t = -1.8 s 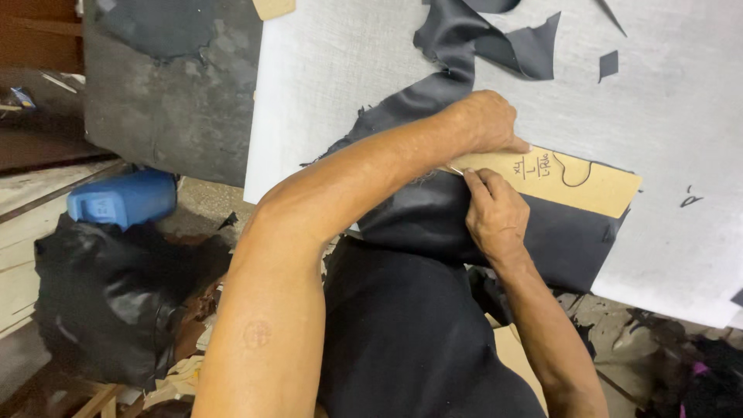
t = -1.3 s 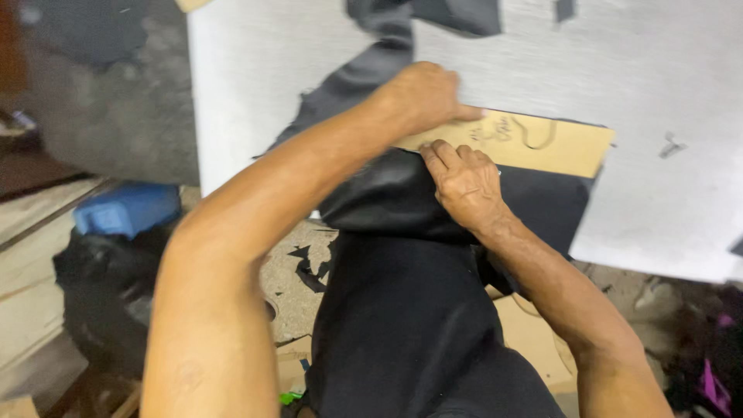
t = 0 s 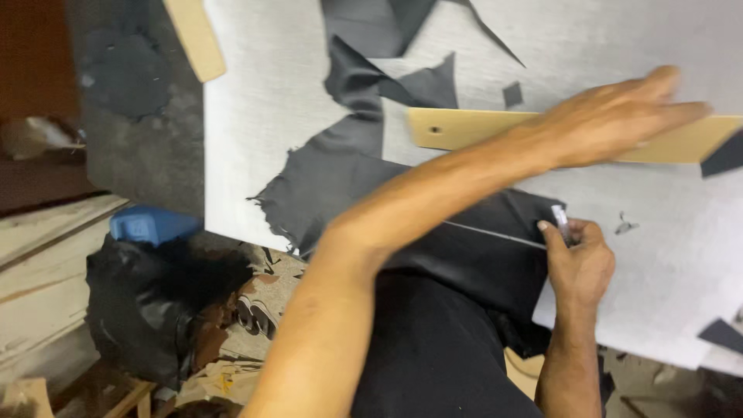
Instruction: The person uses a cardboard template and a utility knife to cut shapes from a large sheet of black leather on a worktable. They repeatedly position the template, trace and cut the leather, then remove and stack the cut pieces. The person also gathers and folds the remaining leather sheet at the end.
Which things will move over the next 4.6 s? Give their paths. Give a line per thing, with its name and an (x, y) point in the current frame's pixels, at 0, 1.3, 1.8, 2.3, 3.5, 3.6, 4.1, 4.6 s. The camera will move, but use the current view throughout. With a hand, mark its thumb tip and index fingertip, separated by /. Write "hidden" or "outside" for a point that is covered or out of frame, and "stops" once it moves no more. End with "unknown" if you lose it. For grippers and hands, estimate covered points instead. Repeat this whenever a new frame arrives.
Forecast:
large black leather sheet: (430, 250) (430, 250) (430, 250) (430, 250) (452, 229) (455, 215) (445, 203) (419, 215)
long narrow cardboard template: (569, 134) (604, 108) stops
black leather strip: (488, 212) (488, 212) (488, 212) (488, 212) (488, 212) (488, 212) (488, 212) (594, 98)
black leather strip: hidden outside outside hidden (230, 84) stops
right hand: (545, 228)/(568, 230) (593, 186)/(594, 192) (602, 193)/(599, 198) (596, 195)/(602, 196) (620, 293)/(631, 302) (619, 248)/(635, 257) (574, 213)/(593, 207) (675, 106)/(712, 84)

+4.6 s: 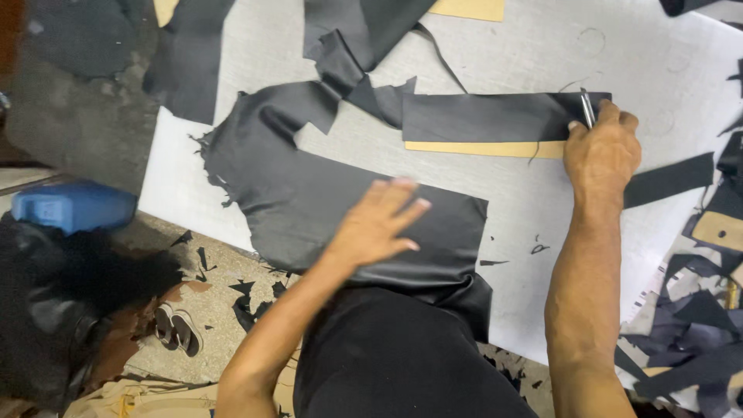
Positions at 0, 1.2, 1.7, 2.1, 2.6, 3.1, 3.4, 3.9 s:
long narrow cardboard template: (499, 149) (393, 163) (398, 164) (396, 165) stops
black leather strip: (505, 117) (483, 89) stops
left hand: (411, 251)/(418, 204) (299, 177)/(296, 146) (309, 171)/(315, 134) (307, 173)/(309, 136) (314, 159)/(313, 145) (359, 149)/(346, 147) (361, 142)/(354, 139) (341, 158)/(342, 156)
right hand: (566, 128)/(593, 111) (474, 180)/(486, 178) (473, 203)/(476, 193) (473, 197)/(475, 188) (474, 214)/(480, 193) (287, 165)/(291, 159) (276, 182)/(278, 174) (293, 194)/(279, 173)

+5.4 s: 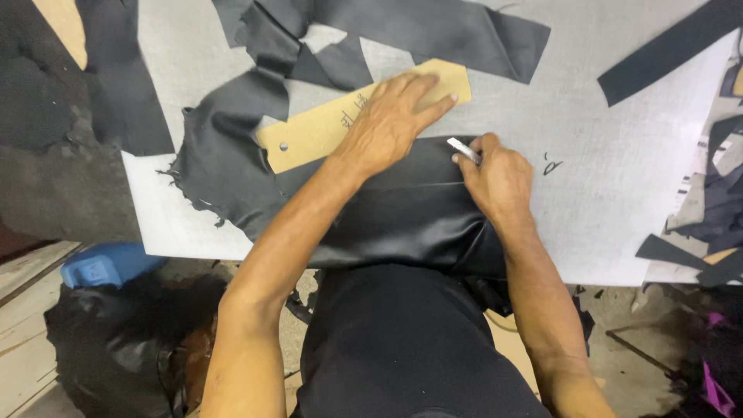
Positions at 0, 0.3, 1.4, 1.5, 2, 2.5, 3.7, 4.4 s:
long narrow cardboard template: (360, 116) (352, 125) (352, 125) (352, 125) (352, 125) (352, 125) (352, 125) (368, 149)
black leather strip: (441, 29) (441, 29) outside (389, 1) (198, 151) (149, 149) hidden hidden
black leather strip: (418, 165) (391, 189) (121, 55) outside (146, 69) (150, 98) hidden hidden
wrinkled black leather strip: (134, 81) (134, 81) (134, 81) (131, 96) (165, 91) (168, 118) hidden hidden
black leather strip: (107, 70) (107, 70) (107, 70) (120, 105) (126, 104) (116, 110) hidden hidden
left hand: (415, 123)/(446, 97) (366, 199)/(374, 168) outside outside outside outside (187, 11)/outside (343, 164)/(337, 125)
right hand: (463, 166)/(477, 157) (469, 184)/(483, 168) (548, 12)/(556, 10) outside (210, 71)/(201, 58) (137, 45)/(119, 27) (521, 58)/(530, 35) (441, 246)/(444, 237)

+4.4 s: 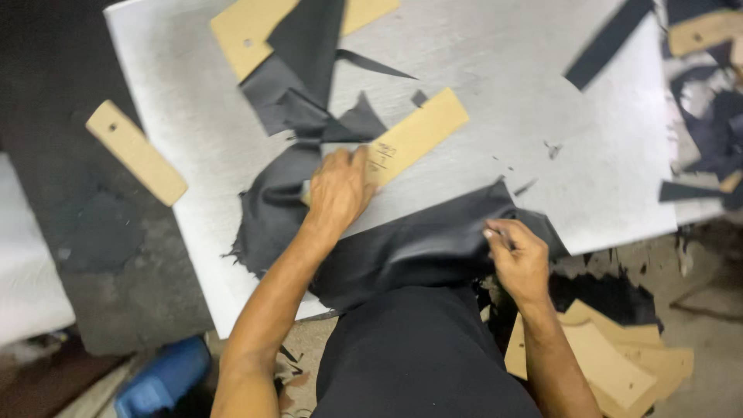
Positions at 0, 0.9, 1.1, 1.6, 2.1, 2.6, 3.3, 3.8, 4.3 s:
large black leather sheet: (389, 250) (389, 250) (389, 250) (377, 220) (342, 191) (374, 171) (375, 173) (395, 170) (401, 170)
long narrow cardboard template: (389, 151) (686, 366) hidden hidden hidden hidden hidden hidden hidden
left hand: (367, 175)/(353, 137) (447, 247)/(452, 230) (268, 168)/(239, 159) (243, 173)/(235, 181) (111, 199)/(81, 192) (369, 181)/(327, 152) (486, 195)/(474, 144) (245, 154)/(212, 140) (257, 168)/(229, 128)
right hand: (485, 228)/(486, 219) (637, 354)/(636, 352) (608, 244)/(619, 236) (615, 159)/(617, 162) (495, 179)/(498, 171) (588, 104)/(584, 100) (561, 126)/(580, 124) (569, 132)/(584, 132) (536, 124)/(540, 119)

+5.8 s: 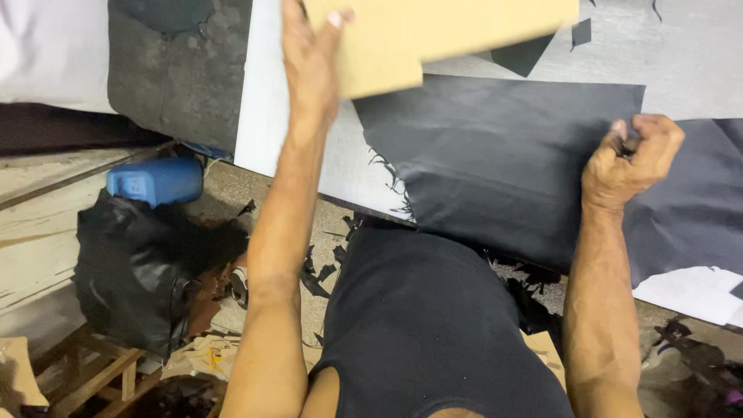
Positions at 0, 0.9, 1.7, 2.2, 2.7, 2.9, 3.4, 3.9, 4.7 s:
large black leather sheet: (534, 168) (534, 168) (643, 208) (603, 208) (565, 208) stops
wide notched cardboard template: hidden (488, 122) (504, 124) stops
matte dark leather offcut: (525, 56) (525, 56) (525, 56) (525, 56) (525, 56) (525, 56) (525, 56) outside outside
right hand: (621, 137)/(629, 131) (561, 195)/(572, 172) (561, 198)/(575, 182) (563, 197)/(581, 178) (568, 186)/(589, 169) (569, 182)/(588, 165) (571, 132)/(586, 112) outside (432, 8)/(417, 7)

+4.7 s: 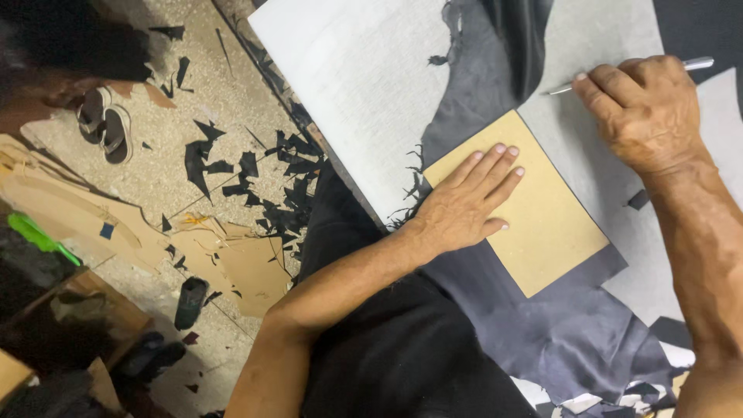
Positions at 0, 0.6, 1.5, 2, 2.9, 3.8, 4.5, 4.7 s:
wide notched cardboard template: (522, 207) (522, 207) (522, 207) (522, 207) (522, 207) (522, 207) (522, 207) (550, 206)
left hand: (506, 224)/(519, 165) (515, 238)/(519, 167) (560, 301)/(606, 265) (519, 222)/(540, 219) (499, 232)/(551, 214) (499, 225)/(557, 219) (487, 252)/(534, 221) (522, 247)/(568, 219)
right hand: (575, 98)/(564, 86) (610, 246)/(613, 222) (543, 341)/(550, 336) (522, 305)/(527, 295) (503, 288)/(516, 279) (522, 283)/(525, 266) (539, 339)/(549, 326) (537, 329)/(556, 326)

